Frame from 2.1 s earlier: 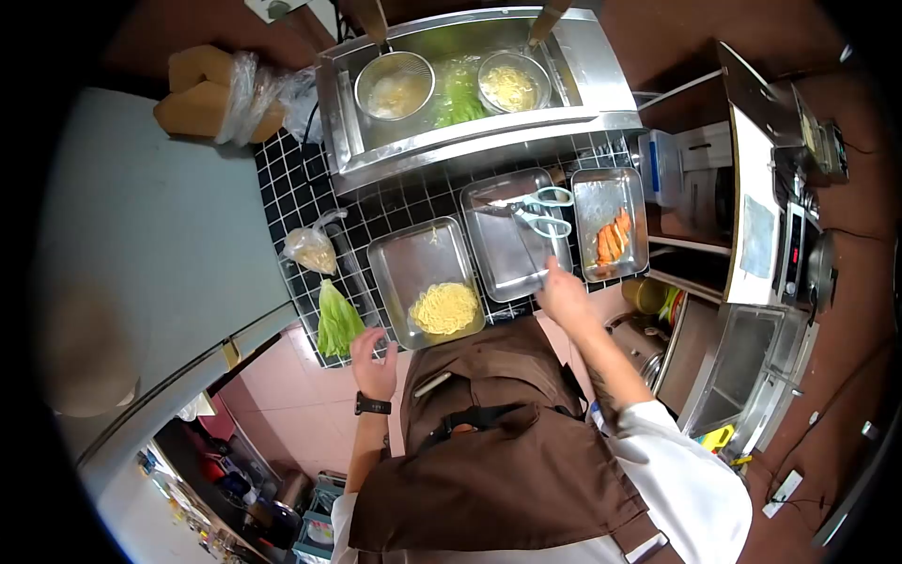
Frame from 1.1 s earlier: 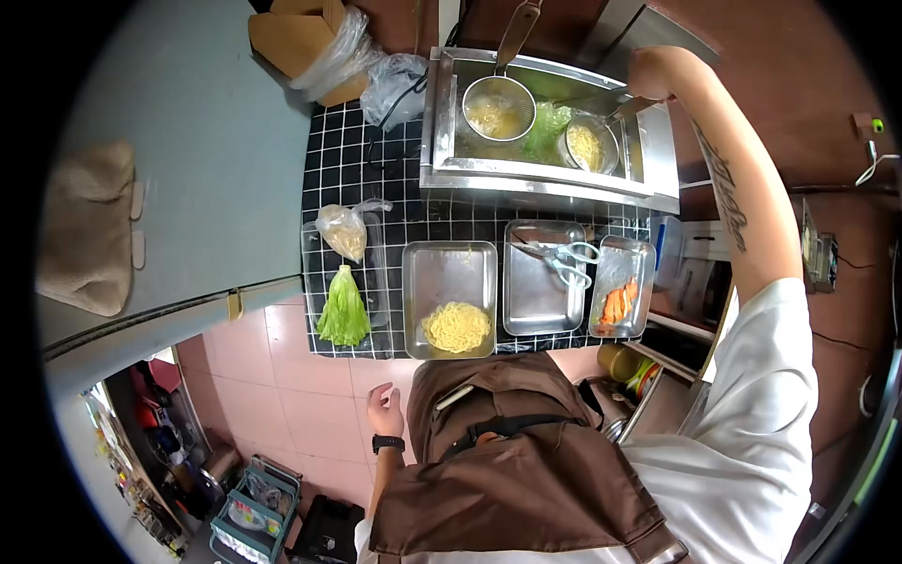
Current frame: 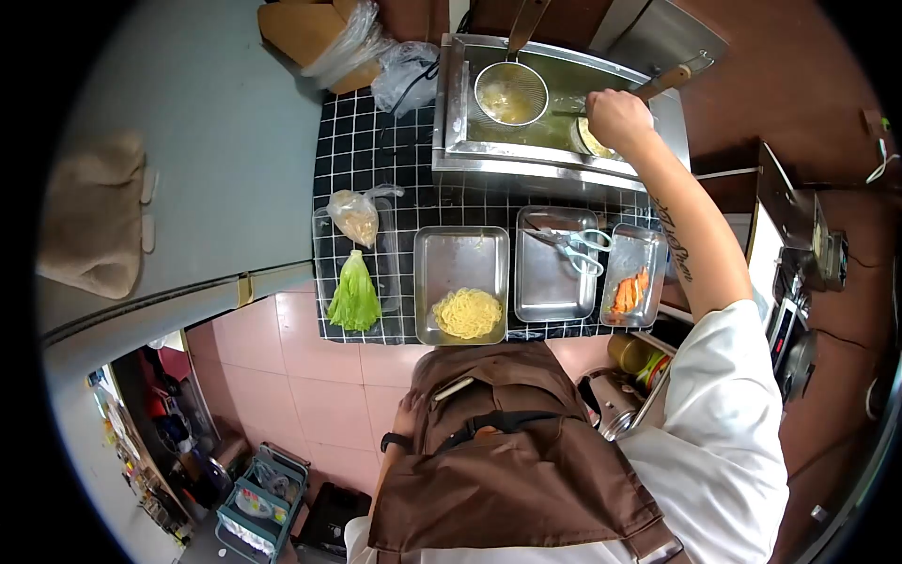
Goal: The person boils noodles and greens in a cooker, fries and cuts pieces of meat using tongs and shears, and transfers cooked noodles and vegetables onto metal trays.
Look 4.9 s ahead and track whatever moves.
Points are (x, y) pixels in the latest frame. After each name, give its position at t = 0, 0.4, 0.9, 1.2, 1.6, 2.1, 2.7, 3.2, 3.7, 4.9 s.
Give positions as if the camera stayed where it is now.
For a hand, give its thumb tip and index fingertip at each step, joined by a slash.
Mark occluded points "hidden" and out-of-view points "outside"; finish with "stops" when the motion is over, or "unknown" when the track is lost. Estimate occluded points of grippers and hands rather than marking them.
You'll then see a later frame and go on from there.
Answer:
metal tongs: (568, 113) (629, 98) (625, 125) (599, 187) (483, 269) (503, 283) (584, 206) (567, 129) (597, 205) (608, 83)
head of lettuce: (354, 295) (354, 295) (354, 295) (354, 295) (354, 295) (354, 295) (354, 295) (357, 287) (372, 300) (430, 276)
lettuce leaf: (561, 127) (581, 100) (583, 108) (546, 179) (456, 274) (456, 276) (528, 185) (548, 129) stops
left hand: (422, 400)/(418, 389) (413, 396)/(412, 385) (408, 392)/(403, 385) (405, 398)/(403, 397) (400, 405)/(394, 401) (398, 401)/(393, 396) (398, 384)/(394, 379) (356, 302)/(335, 288) (345, 302)/(355, 278) (437, 285)/(424, 243)
right hand: (600, 109)/(600, 113) (685, 130)/(681, 122) (671, 171)/(673, 160) (661, 235)/(660, 219) (516, 274)/(512, 266) (531, 285)/(527, 275) (633, 254)/(629, 246) (599, 138)/(605, 145) (607, 276)/(606, 264) (601, 162)/(603, 163)

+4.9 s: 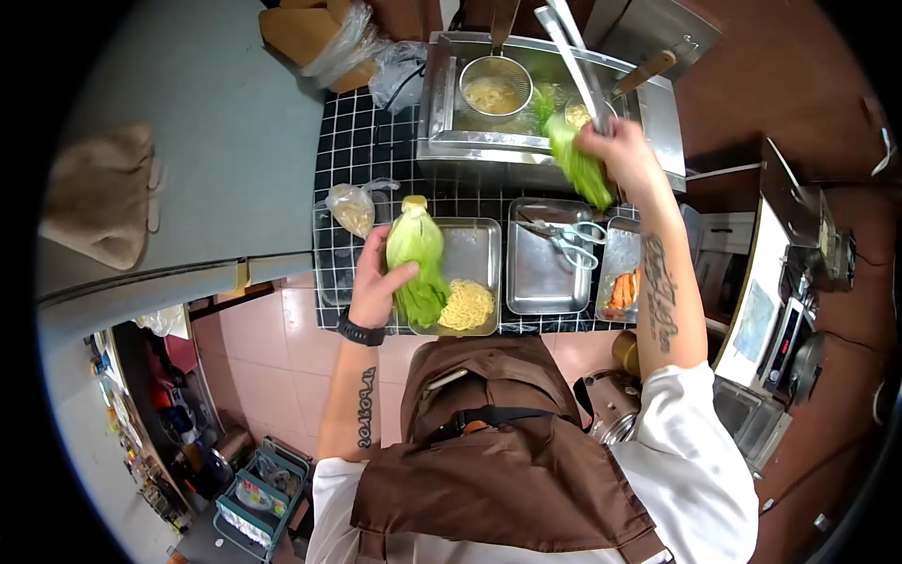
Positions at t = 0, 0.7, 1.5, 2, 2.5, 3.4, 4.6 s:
metal tongs: (579, 66) (467, 153) (581, 50) (564, 84) (567, 64) (547, 59) (544, 56)
head of lettuce: (416, 262) (471, 261) (360, 293) (352, 289) (350, 299) stops
lettuce leaf: (544, 107) (544, 107) (544, 107) (544, 107) (536, 97) (521, 115) (521, 115)
lettuce leaf: (579, 162) (542, 105) (542, 105) (542, 105) (538, 84) hidden hidden
lettuce leaf: hidden (499, 272) (551, 113) (532, 115) (542, 100) hidden hidden
left hand: (415, 266)/(405, 227) (484, 276)/(452, 217) (371, 301)/(341, 271) (356, 299)/(323, 275) (337, 353)/(316, 343) (374, 370)/(357, 360) (373, 379)/(359, 373)
right hand: (574, 144)/(580, 145) (481, 240)/(494, 235) (599, 100)/(613, 98) (606, 78)/(623, 88) (602, 71)/(607, 77) (601, 61)/(608, 63) (602, 66)/(605, 75)

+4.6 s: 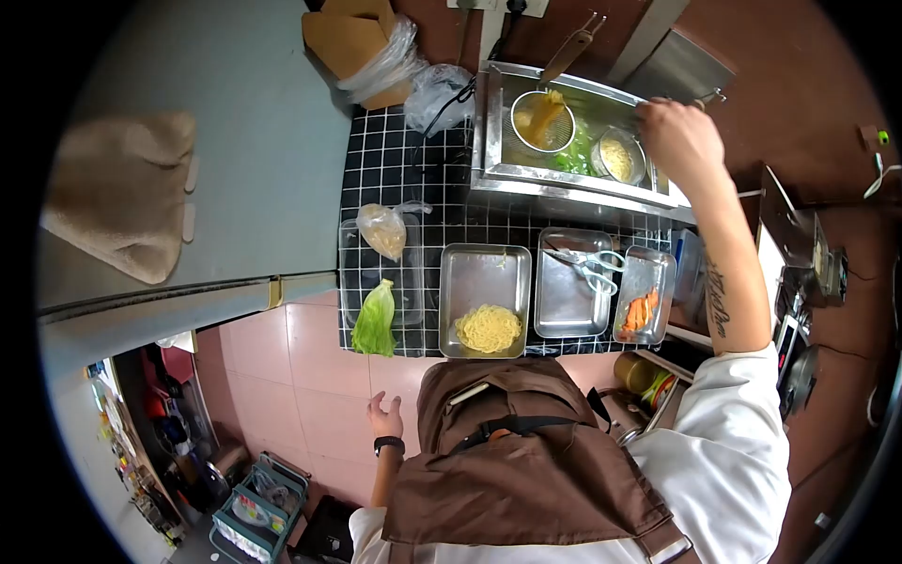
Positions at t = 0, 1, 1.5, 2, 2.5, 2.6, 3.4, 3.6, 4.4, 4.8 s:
metal tongs: (606, 106) (598, 118) (630, 90) (580, 127) (662, 72) (663, 62) (635, 78) (622, 87) (643, 74) (552, 143)
portion of yellow noodles: (543, 118) (539, 124) (543, 109) (536, 129) (558, 92) (562, 82) (545, 99) (542, 104) (551, 93) (531, 128)
left hand: (398, 400)/(383, 395) (414, 404)/(406, 400) (428, 410)/(430, 405) (430, 410)/(429, 406) (426, 403)/(426, 400) (426, 402)/(426, 399) (426, 404)/(424, 401) (421, 403)/(419, 400) (418, 398)/(413, 393) (417, 403)/(411, 401)
right hand: (657, 122)/(657, 128) (637, 125)/(638, 128) (697, 101)/(688, 89) (621, 132)/(621, 136) (729, 97)/(722, 90) (732, 96)/(726, 87) (708, 89)/(703, 83) (694, 103)/(691, 100) (706, 91)/(706, 91) (579, 126)/(582, 128)

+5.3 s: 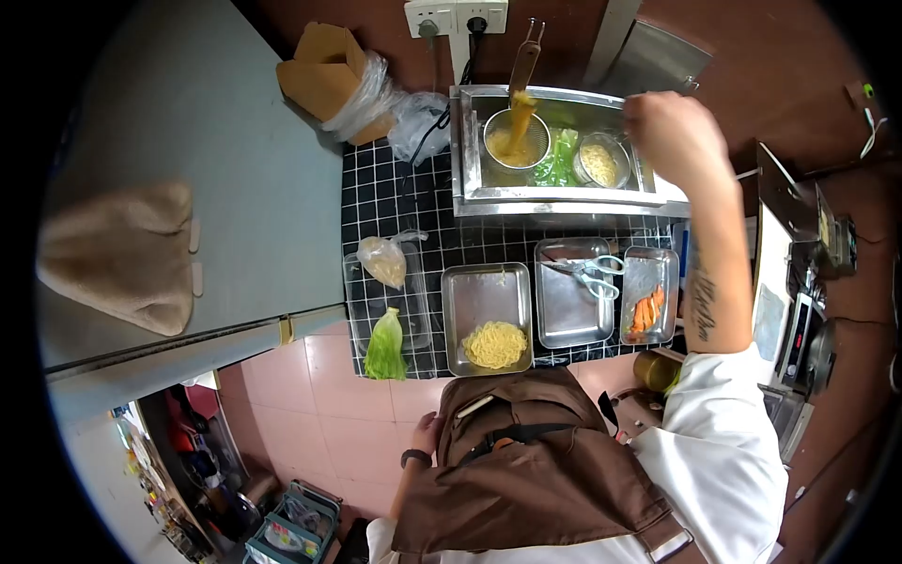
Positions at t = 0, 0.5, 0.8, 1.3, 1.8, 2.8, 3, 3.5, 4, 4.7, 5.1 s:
metal tongs: (581, 103) (588, 125) (567, 139) (640, 114) (634, 143) (507, 317) (536, 303) (590, 126) (645, 113) (483, 297) (508, 312)
lettuce leaf: (554, 165) (554, 165) (558, 164) (614, 130) (602, 146) (483, 326) stops
lettuce leaf: hidden hidden hidden (591, 110) (591, 135) (478, 324) stops
lettuce leaf: hidden hidden hidden (560, 157) (560, 157) (560, 157) (560, 157) (566, 148) (598, 110) (477, 314) (474, 317)
left hand: (440, 419)/(437, 413) (451, 423)/(450, 418) (452, 424)/(453, 420) (443, 414)/(442, 411) (439, 417)/(437, 415) (443, 434)/(442, 433) (439, 426)/(437, 424) (441, 426)/(437, 423) (436, 420)/(433, 418) (428, 433)/(424, 431) (433, 430)/(430, 429)
right hand: (647, 125)/(645, 127) (635, 119)/(638, 128) (603, 135)/(601, 139) (694, 141)/(689, 133) (685, 175)/(682, 167) (543, 311)/(543, 308) (570, 305)/(568, 296) (623, 118)/(625, 119) (700, 140)/(698, 133) (515, 282)/(513, 279) (538, 303)/(541, 301)

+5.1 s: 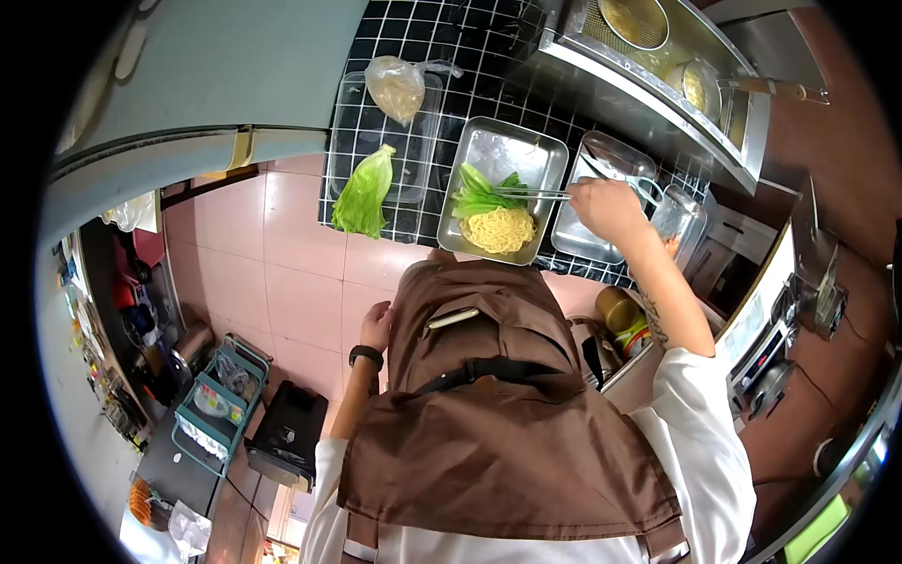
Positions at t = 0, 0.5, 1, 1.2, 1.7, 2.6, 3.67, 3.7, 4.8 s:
metal tongs: (534, 193) (510, 191) (604, 242) (607, 230) stops
lettuce leaf: (488, 203) (488, 203) (488, 203) (488, 203) (488, 203) (488, 203) (488, 203) (493, 195) (570, 194)
lettuce leaf: (486, 199) (486, 199) (486, 199) (486, 199) (486, 199) (486, 199) (486, 199) (490, 189) (564, 178)
lettuce leaf: (486, 186) (498, 190) (495, 185) (495, 185) (495, 185) (495, 185) (495, 185) (495, 183) (570, 162)
mesh noodle strainer with wooden handle: (696, 89) (696, 89) (696, 89) (696, 89) (685, 87) (743, 113) (754, 108) (757, 110) (676, 73)
portion of yellow noodles: (693, 89) (693, 89) (693, 89) (693, 89) (685, 90) (746, 109) (759, 104) (756, 111) (720, 91)
rectangular steel tray: (502, 190) (502, 190) (502, 190) (502, 190) (502, 190) (502, 190) (504, 190) (504, 192) (577, 184)
mound of cooked yellow noodles: (498, 228) (498, 228) (498, 228) (498, 228) (498, 228) (498, 228) (498, 228) (498, 230) (546, 263)
left hand: (393, 307)/(389, 304) (390, 296)/(384, 291) (394, 287)/(390, 283) (400, 279)/(395, 275) (426, 290)/(419, 285) (420, 242)/(410, 229) (443, 225)/(437, 224) (441, 225)/(435, 225) (438, 224)/(446, 192)
right hand: (580, 197)/(581, 196) (556, 200)/(557, 200) (607, 282)/(618, 276) (597, 268)/(613, 265) (774, 74)/(776, 70) (754, 204)/(750, 188) (781, 199)/(776, 189) (784, 203)/(779, 193) (732, 279)/(739, 249)

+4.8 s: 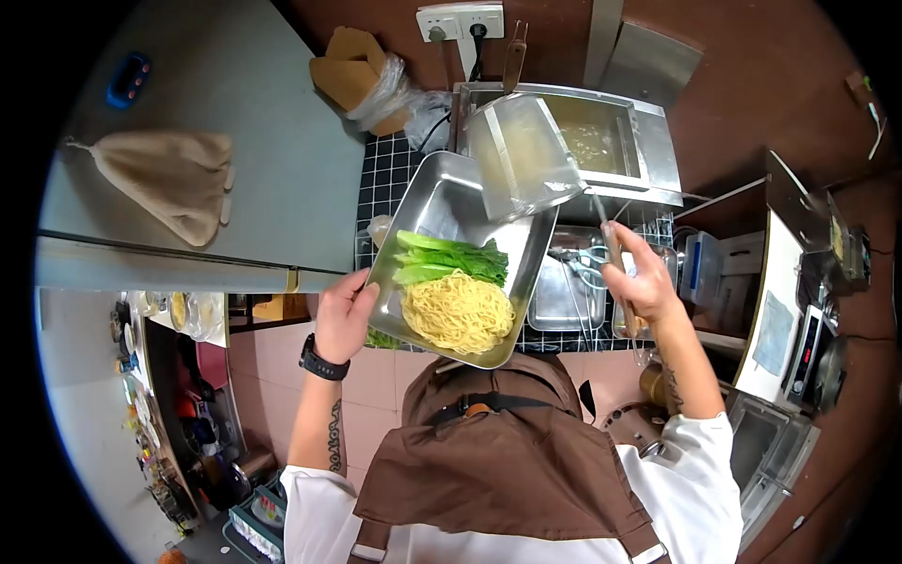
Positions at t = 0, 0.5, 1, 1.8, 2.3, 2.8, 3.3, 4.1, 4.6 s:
lettuce leaf: (451, 264) (461, 275) (452, 301) (461, 302) stops
lettuce leaf: (448, 257) (458, 268) (450, 298) (458, 300) (458, 300) (458, 300) (458, 300) (458, 300) hidden
lettuce leaf: (451, 247) (457, 258) (450, 292) (457, 295) (457, 295) (457, 295) (457, 295) (457, 295) hidden
mesh noodle strainer with wooden handle: (523, 155) (438, 149) (592, 130) (591, 146) stops
portion of yellow noodles: (519, 152) (512, 236) (466, 259) (478, 265) stops
rectangular steel tray: (462, 258) (473, 279) (460, 292) (474, 299) stops
mound of cooked yellow noodles: (457, 312) (467, 323) (475, 329) (483, 325) stops
clear plastic bag of raw noodles: (379, 230) (379, 230) (379, 230) (379, 230) (403, 246) (430, 255) (514, 290) (582, 266) (564, 286)
left hand: (372, 289)/(377, 276) (387, 296)/(393, 284) (416, 337)/(417, 329) (380, 254)/(379, 249) (383, 240)/(383, 241) (393, 239)/(390, 231) (516, 265)/(528, 256) (595, 216)/(597, 205) (582, 209)/(593, 186)
right hand: (609, 271)/(605, 246) (567, 237)/(555, 206) (647, 100)/(639, 94) (566, 243)/(567, 247) (410, 253)/(411, 242) (433, 250)/(433, 245) (562, 286)/(557, 277) (631, 266)/(600, 240) (619, 274)/(589, 249)

